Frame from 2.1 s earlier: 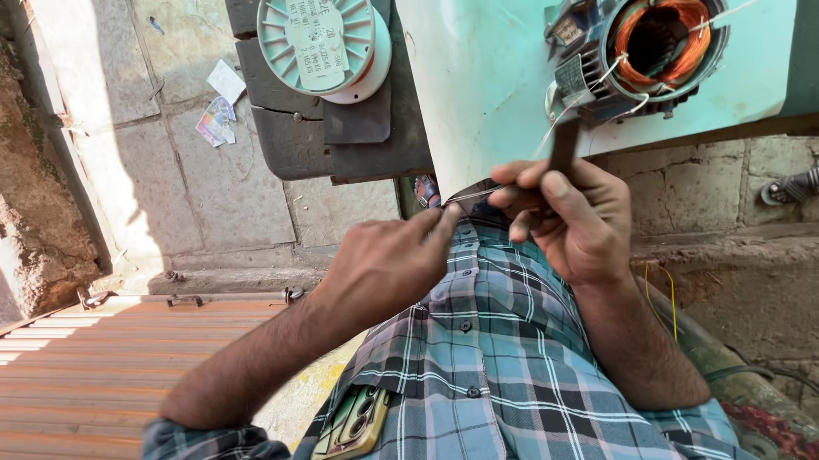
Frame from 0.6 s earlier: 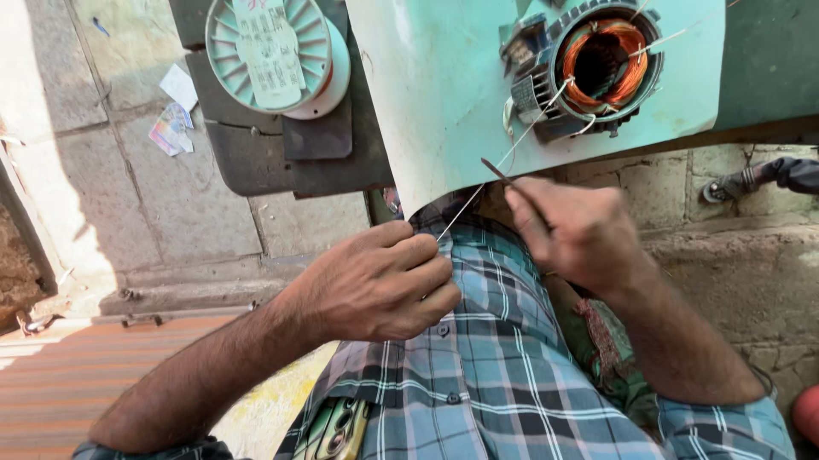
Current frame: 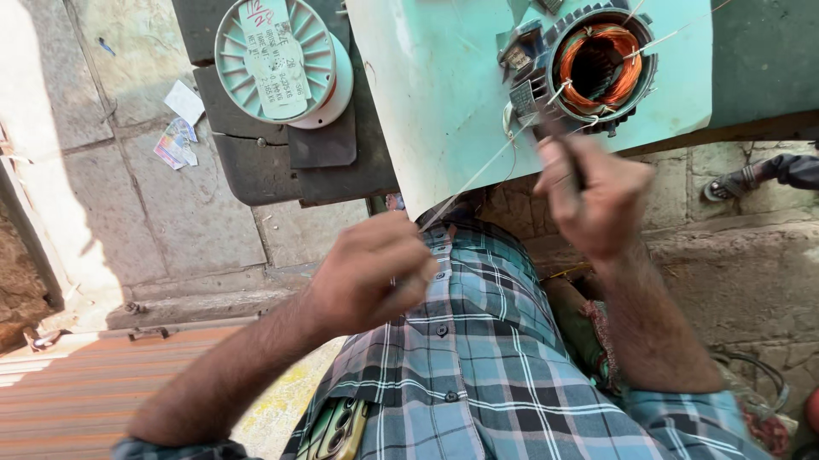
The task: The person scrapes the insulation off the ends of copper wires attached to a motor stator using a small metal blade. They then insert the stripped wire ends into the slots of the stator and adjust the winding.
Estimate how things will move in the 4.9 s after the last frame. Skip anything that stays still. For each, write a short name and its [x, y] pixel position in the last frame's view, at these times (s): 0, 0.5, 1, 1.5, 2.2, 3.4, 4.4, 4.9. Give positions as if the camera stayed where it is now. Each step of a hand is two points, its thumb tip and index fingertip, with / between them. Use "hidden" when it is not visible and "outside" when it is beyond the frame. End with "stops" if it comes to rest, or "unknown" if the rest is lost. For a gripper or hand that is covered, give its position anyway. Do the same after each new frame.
small flat metal blade: [558, 143] [533, 153] [457, 221] [548, 143] [496, 213] [515, 172] [535, 104] [500, 172]
copper lead wire: [489, 162] [483, 151] [499, 155] [501, 149] [501, 154] [518, 121] [492, 154] [483, 150]
left hand: [428, 263]/[407, 274] [393, 230]/[396, 245] [406, 227]/[407, 243] [434, 279]/[412, 278] [422, 290]/[394, 290] [406, 216]/[432, 222] [445, 280]/[406, 295] [449, 278]/[411, 286]
right hand: [550, 157]/[546, 156] [510, 168]/[510, 159] [471, 206]/[473, 202] [523, 152]/[529, 155] [495, 192]/[511, 195] [527, 190]/[505, 204] [538, 140]/[544, 130] [495, 197]/[502, 188]

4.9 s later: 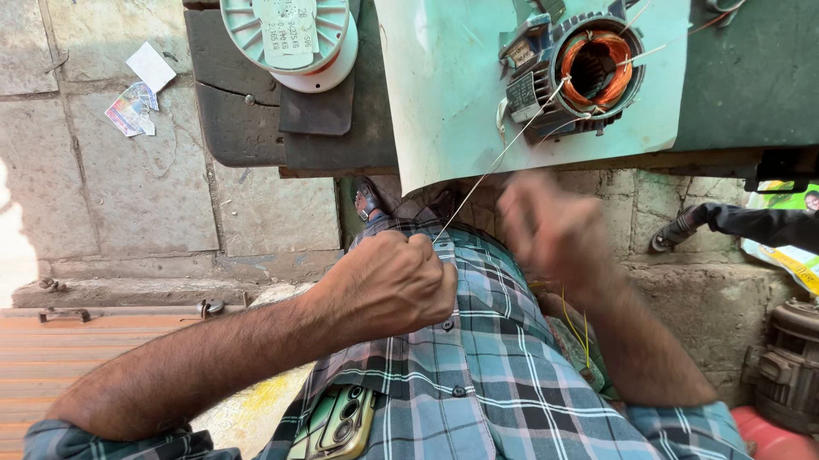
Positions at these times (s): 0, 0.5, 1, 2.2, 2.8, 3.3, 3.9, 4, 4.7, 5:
small flat metal blade: [512, 182] [471, 236] [545, 120] [747, 156] [664, 34] [611, 226] [601, 254] [660, 270] [555, 147] [543, 137]
motor stator with copper windings: [582, 74] [582, 74] [582, 74] [582, 74] [552, 122] [600, 99] stops
copper lead wire: hidden hidden hidden hidden hidden [520, 213] [508, 166] [510, 163] [520, 158] [515, 156]
left hand: [440, 276]/[403, 277] [419, 289]/[389, 296] [418, 289]/[400, 297] [449, 280]/[475, 259] [574, 266]/[505, 163] [521, 98]/[516, 72] [443, 202]/[447, 201] [435, 205]/[436, 206] [447, 196]/[465, 212] [441, 202]/[458, 220]
right hand: [501, 204]/[508, 198] [481, 237]/[486, 224] [547, 153]/[564, 159] [725, 178]/[733, 168] [657, 61]/[656, 51] [604, 236]/[598, 225] [613, 278]/[608, 268] [671, 288]/[660, 267] [550, 183]/[573, 148] [543, 175]/[560, 137]

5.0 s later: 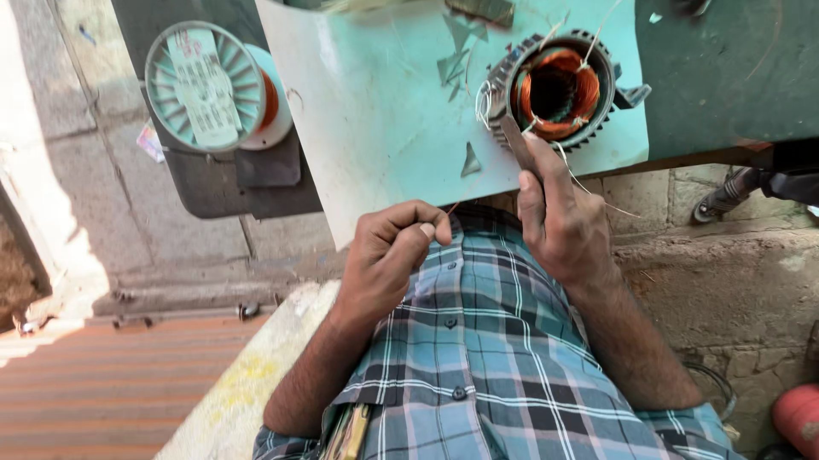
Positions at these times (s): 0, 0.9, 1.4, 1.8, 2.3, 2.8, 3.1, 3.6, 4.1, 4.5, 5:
small flat metal blade: [518, 144] [528, 158] [530, 161] [457, 215] [508, 162] [462, 209] [488, 215] [512, 170] [508, 148] [460, 211] [456, 234]
copper lead wire: [490, 171] [499, 162] [501, 167] [512, 155] [501, 157] [512, 156] [507, 166] [509, 161] [502, 154] stops
left hand: [425, 229]/[446, 243] [425, 225]/[443, 236] [428, 223]/[443, 233] [426, 220]/[439, 227] [428, 221]/[438, 227] [428, 228]/[426, 228] [421, 228]/[424, 220] [422, 235]/[427, 231] [415, 229]/[426, 214] [414, 219]/[426, 208] [429, 218]/[420, 217]
right hand: [525, 182]/[535, 142] [513, 187]/[520, 150] [510, 200]/[519, 162] [490, 221]/[492, 199] [499, 209]/[499, 177] [500, 215]/[490, 182] [505, 209]/[502, 168] [526, 193]/[524, 150] [519, 192]/[515, 150] [474, 223]/[471, 175] [465, 231]/[466, 186]

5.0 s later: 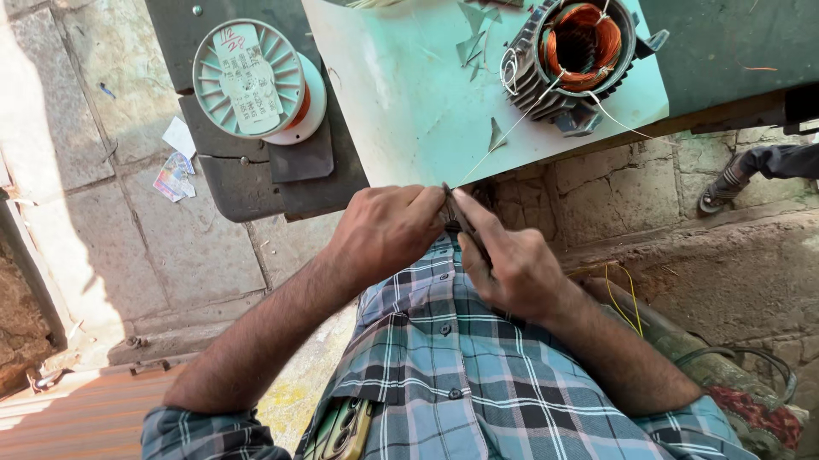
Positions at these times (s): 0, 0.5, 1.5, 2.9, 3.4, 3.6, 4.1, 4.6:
small flat metal blade: [462, 217] [508, 142] [572, 111] [530, 138] [479, 203] [490, 193] [544, 112] [533, 120]
copper lead wire: [504, 135] [506, 138] [511, 135] [503, 145] [515, 133] [520, 129] [515, 137] [514, 147]
left hand: [436, 205]/[426, 204] [430, 215]/[424, 214] [470, 243]/[479, 231] [458, 241]/[460, 230] [455, 236]/[458, 226] [459, 233]/[467, 216] [475, 245]/[475, 230] [480, 251]/[477, 235]
right hand: [471, 214]/[470, 169] [518, 164]/[505, 140] [579, 128]/[576, 94] [527, 164]/[530, 124] [497, 206]/[497, 167] [507, 190]/[501, 160] [550, 159]/[543, 147] [550, 182]/[514, 148]

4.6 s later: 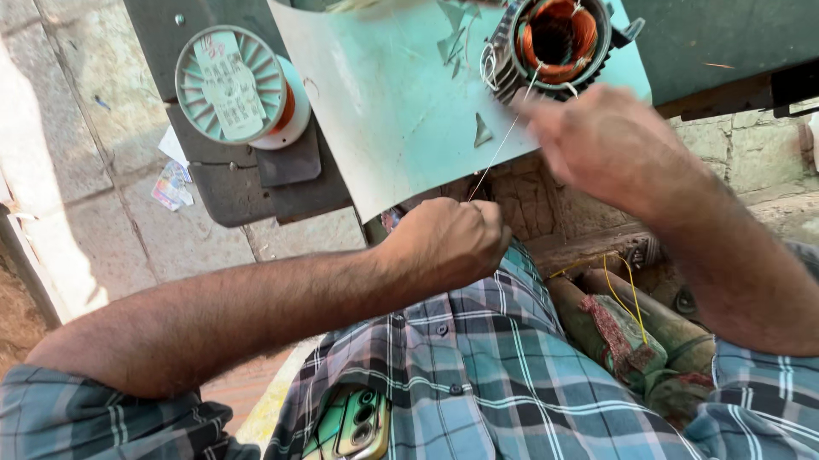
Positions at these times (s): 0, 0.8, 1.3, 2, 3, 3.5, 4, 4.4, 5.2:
small flat metal blade: [522, 110] [549, 121] [478, 182] [530, 145] [517, 151] [513, 159] [504, 161] [553, 121] [530, 129]
copper lead wire: [504, 138] [512, 131] [499, 126] [516, 118] [508, 132] [529, 131] [519, 127] [503, 136] [496, 139]
left hand: [473, 244]/[470, 228] [444, 203]/[456, 208] [416, 183]/[423, 188] [448, 200]/[457, 199] [466, 243]/[463, 226] [469, 221]/[470, 203] [405, 157]/[419, 153] [457, 214]/[451, 212] [473, 215]/[453, 211]
right hand: [542, 171]/[505, 139] [535, 145]/[550, 123] [474, 188]/[482, 167] [525, 161]/[528, 148] [510, 174]/[495, 162] [519, 170]/[507, 155] [510, 170]/[498, 157] [552, 133]/[545, 125] [512, 155]/[505, 131]

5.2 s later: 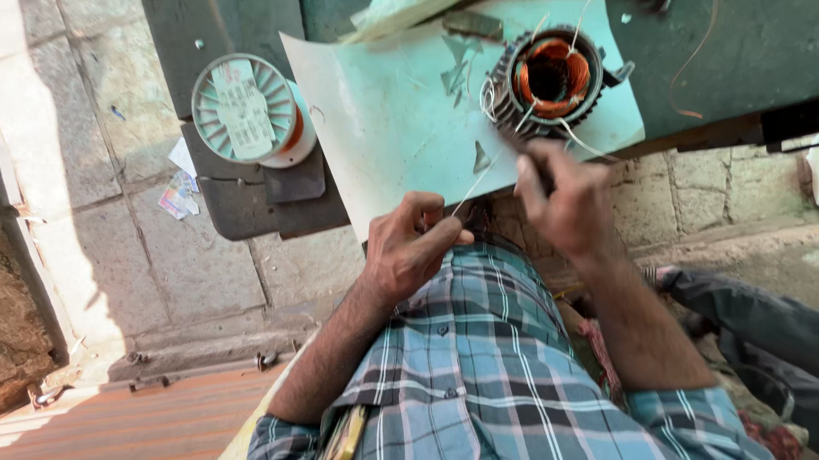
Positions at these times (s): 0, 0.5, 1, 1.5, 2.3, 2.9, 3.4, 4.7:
small flat metal blade: [525, 153] [503, 213] [459, 204] [528, 182] [513, 158] [480, 211] [492, 247] [531, 162]
copper lead wire: [493, 162] [493, 160] [484, 150] [502, 171] [497, 165] [498, 172] [496, 167] [532, 133]
left hand: [471, 232]/[453, 229] [463, 224]/[448, 223] [435, 204]/[422, 215] [474, 239]/[456, 231] [477, 258]/[457, 250] [480, 264]/[457, 252] [473, 256]/[452, 254] [471, 250]/[457, 229]
right hand: [508, 177]/[501, 155] [495, 196]/[498, 187] [454, 199]/[462, 189] [516, 197]/[516, 187] [533, 163]/[534, 162] [502, 199]/[522, 199] [491, 233]/[492, 218] [529, 180]/[514, 177]

